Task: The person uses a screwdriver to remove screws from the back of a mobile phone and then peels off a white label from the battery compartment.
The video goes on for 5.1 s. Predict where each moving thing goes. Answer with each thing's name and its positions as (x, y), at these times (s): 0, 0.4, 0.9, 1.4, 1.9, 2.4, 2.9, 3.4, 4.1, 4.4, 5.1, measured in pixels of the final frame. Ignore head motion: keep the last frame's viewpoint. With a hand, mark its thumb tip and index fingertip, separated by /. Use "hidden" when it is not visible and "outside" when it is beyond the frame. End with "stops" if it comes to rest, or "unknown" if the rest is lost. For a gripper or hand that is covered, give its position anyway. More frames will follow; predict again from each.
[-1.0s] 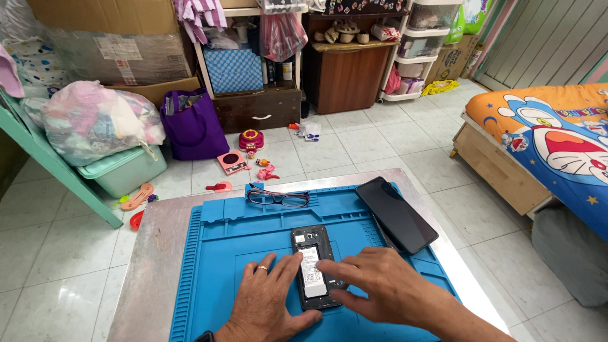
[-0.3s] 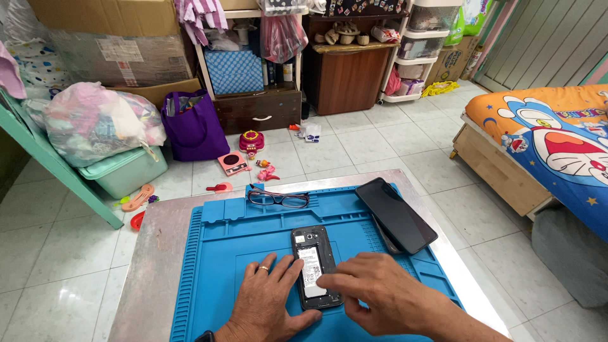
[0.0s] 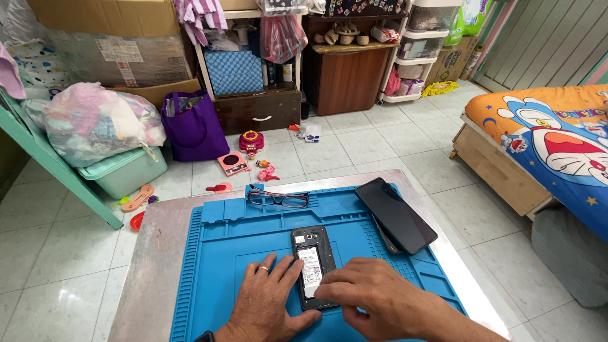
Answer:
right hand: (339, 299)/(317, 299) (344, 301)/(316, 302) (330, 288)/(320, 272) (336, 291)/(317, 271) (335, 287)/(317, 270) (337, 293)/(312, 282) (331, 296)/(310, 288) (331, 290)/(316, 272) (331, 296)/(315, 279) (331, 293)/(317, 272) (334, 293)/(316, 286)

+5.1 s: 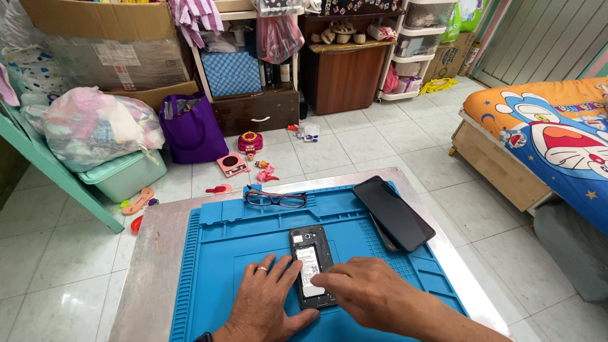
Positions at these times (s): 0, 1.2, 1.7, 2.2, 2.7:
right hand: (333, 292)/(314, 285) (329, 290)/(312, 272) (335, 295)/(315, 284) (346, 289)/(355, 283) (329, 287)/(317, 271)

